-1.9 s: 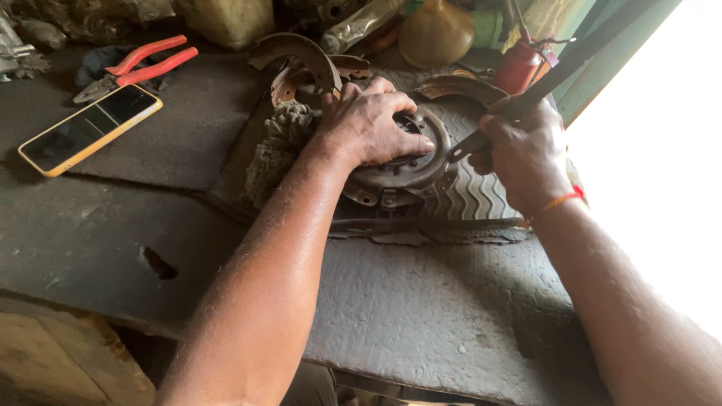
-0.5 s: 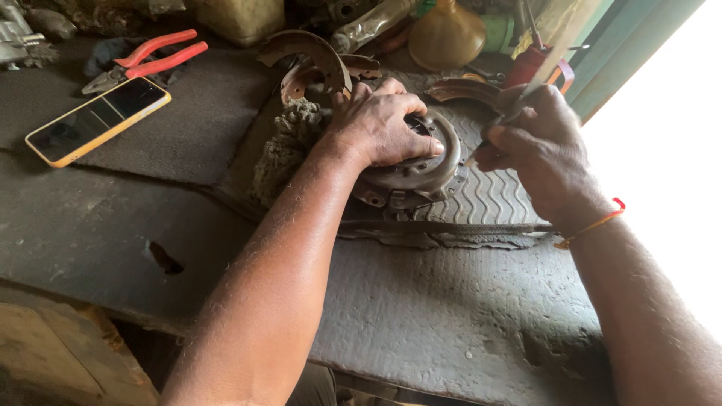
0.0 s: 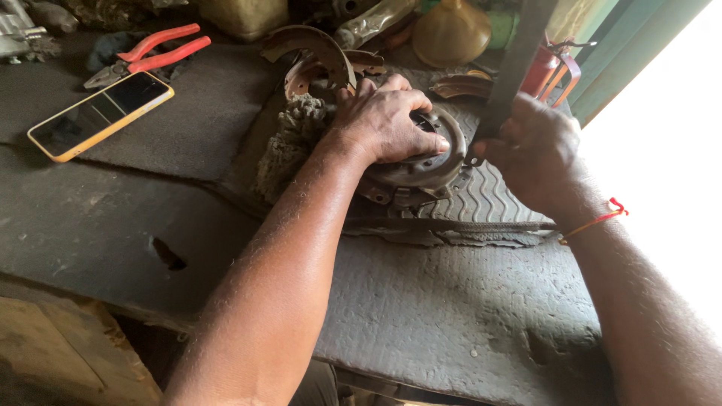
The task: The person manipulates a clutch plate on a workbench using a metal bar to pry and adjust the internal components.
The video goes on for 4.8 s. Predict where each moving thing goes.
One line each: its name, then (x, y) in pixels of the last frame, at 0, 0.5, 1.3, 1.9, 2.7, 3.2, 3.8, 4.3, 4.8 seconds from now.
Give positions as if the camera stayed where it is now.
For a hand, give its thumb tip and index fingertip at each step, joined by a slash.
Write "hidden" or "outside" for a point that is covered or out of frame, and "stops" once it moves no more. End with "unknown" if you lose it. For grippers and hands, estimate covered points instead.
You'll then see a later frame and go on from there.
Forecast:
round metal clutch pressure plate: (408, 147) (408, 145) (409, 145) (408, 144) (408, 145) (410, 147) (402, 144) (393, 144) (399, 143)
long flat metal saw blade: (517, 59) (515, 69) (546, 82) (568, 73) (550, 79) (562, 68) (606, 69) (614, 65) (625, 63)
left hand: (440, 154)/(427, 112) (441, 154)/(425, 110) (439, 154)/(426, 109) (442, 154)/(427, 110) (442, 155)/(427, 110) (445, 155)/(430, 113) (443, 152)/(422, 105) (479, 187)/(441, 124) (470, 201)/(457, 137)
right hand: (478, 143)/(486, 111) (474, 154)/(477, 142) (488, 146)/(490, 136) (500, 130)/(499, 124) (482, 143)/(486, 136) (494, 130)/(497, 119) (495, 132)/(498, 134) (501, 123)/(509, 111) (500, 127)/(504, 114)

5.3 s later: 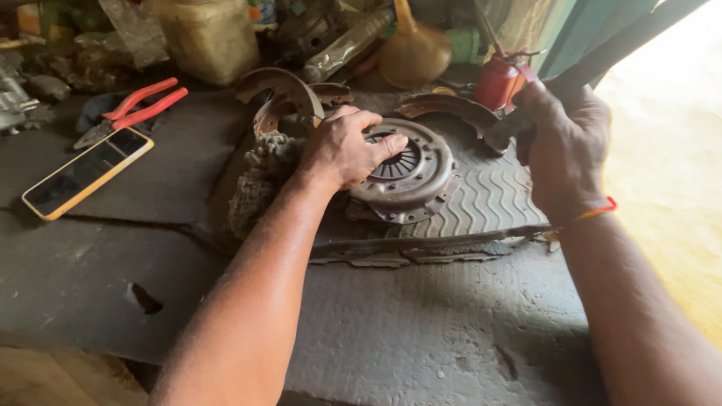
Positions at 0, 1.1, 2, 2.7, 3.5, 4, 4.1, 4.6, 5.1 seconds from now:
long flat metal saw blade: (604, 59) (521, 80) (539, 92) (604, 142) (598, 212) (618, 251) (610, 232) (559, 292) (613, 230)
left hand: (403, 143)/(374, 119) (381, 148)/(379, 120) stops
right hand: (528, 90)/(523, 95) (464, 144)/(467, 143) (472, 140)/(480, 134) (485, 160)/(489, 151) (472, 191)/(474, 187) (473, 191)/(475, 181) (472, 190)/(473, 179) (472, 183)/(466, 178) (473, 178)/(480, 172)

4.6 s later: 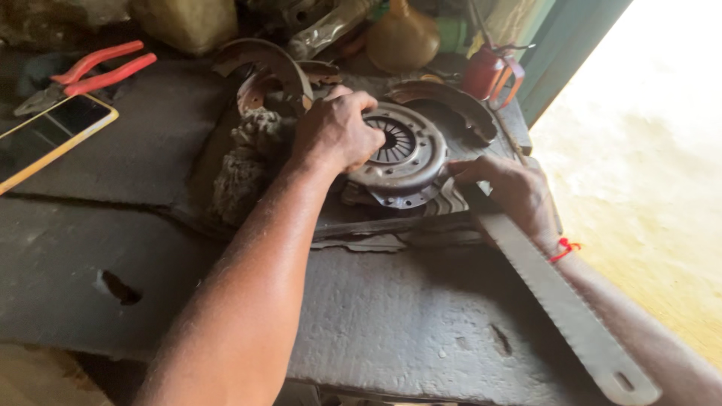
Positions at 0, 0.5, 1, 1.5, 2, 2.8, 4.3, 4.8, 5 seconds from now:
long flat metal saw blade: (541, 282) (593, 224) (602, 125) (580, 95) (593, 126) (598, 134) (607, 114) (591, 126) (596, 125)
right hand: (462, 175)/(457, 169) (463, 170)/(469, 164) (472, 148)/(478, 140) (466, 140)/(463, 132) (464, 152)/(464, 138) (477, 150)/(477, 142) (480, 149)/(474, 146) (474, 155)/(469, 153) (474, 153)/(470, 150)

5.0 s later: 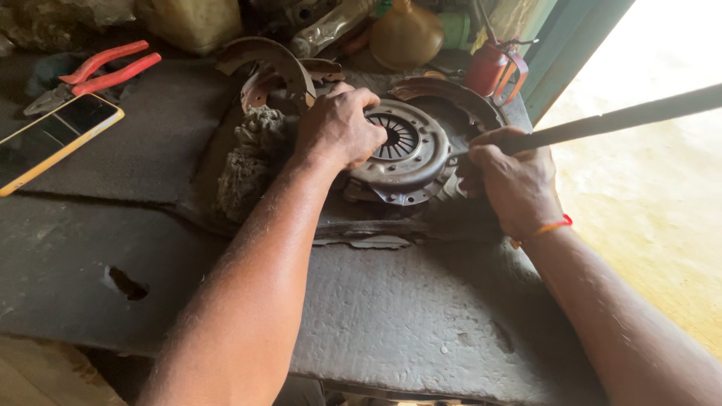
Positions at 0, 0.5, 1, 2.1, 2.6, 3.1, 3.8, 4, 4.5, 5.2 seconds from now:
long flat metal saw blade: (604, 122) (606, 131) (599, 134) (560, 107) (550, 115) (578, 109) (571, 115) (573, 119) (576, 118) (574, 112)
right hand: (478, 150)/(475, 147) (480, 150)/(477, 144) (475, 149)/(473, 145) (446, 171)/(439, 169) (437, 176)/(430, 174) (467, 154)/(459, 148) (471, 157)/(467, 154) stops

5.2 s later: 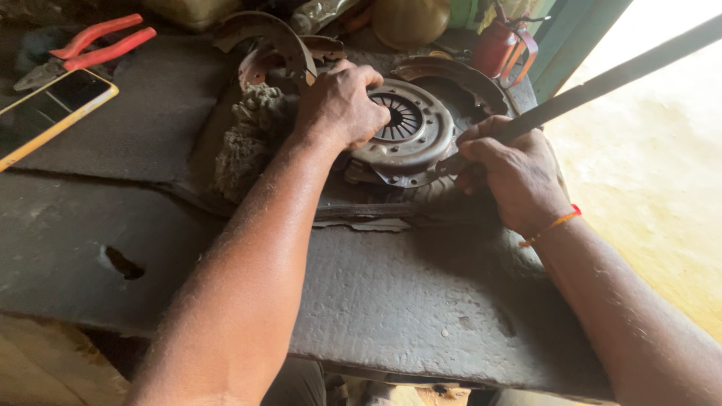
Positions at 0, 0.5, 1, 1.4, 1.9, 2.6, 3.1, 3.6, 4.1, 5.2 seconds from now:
round metal clutch pressure plate: (394, 122) (394, 122) (394, 122) (395, 125) (395, 124) (394, 123) (393, 123) (379, 132) (376, 126) (376, 136)
long flat metal saw blade: (587, 92) (591, 106) (589, 107) (602, 117) (608, 117) (606, 120) (609, 117) (631, 98) (666, 112) (611, 129)
left hand: (378, 113)/(374, 82) (375, 114)/(374, 84) (378, 111)/(374, 82) (378, 115)/(375, 84) (378, 115)/(375, 85) (377, 115)/(375, 83) (377, 113)/(375, 84) (476, 183)/(433, 105) (408, 198)/(424, 138) (422, 126)/(388, 92)
right hand: (475, 141)/(471, 136) (486, 137)/(482, 134) (481, 142)/(476, 142) (490, 128)/(489, 122) (477, 129)/(477, 124) (479, 129)/(479, 119) (477, 130)/(480, 119) (486, 126)/(487, 117) (496, 116)/(499, 112) (469, 127)/(469, 118)

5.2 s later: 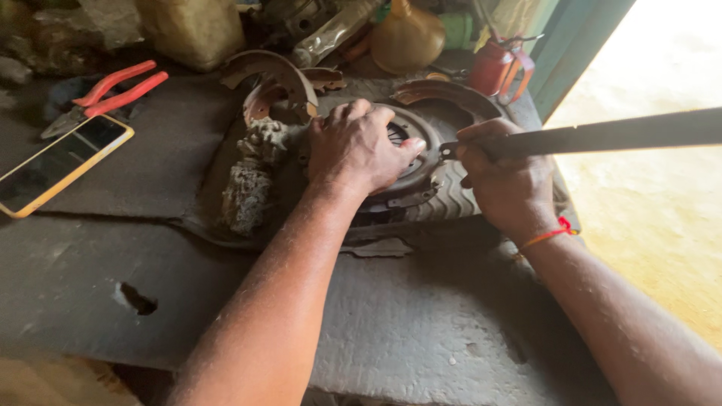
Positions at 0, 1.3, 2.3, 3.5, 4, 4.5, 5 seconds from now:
long flat metal saw blade: (604, 135) (605, 126) (628, 111) (632, 133) (629, 156) (622, 177) (628, 136)

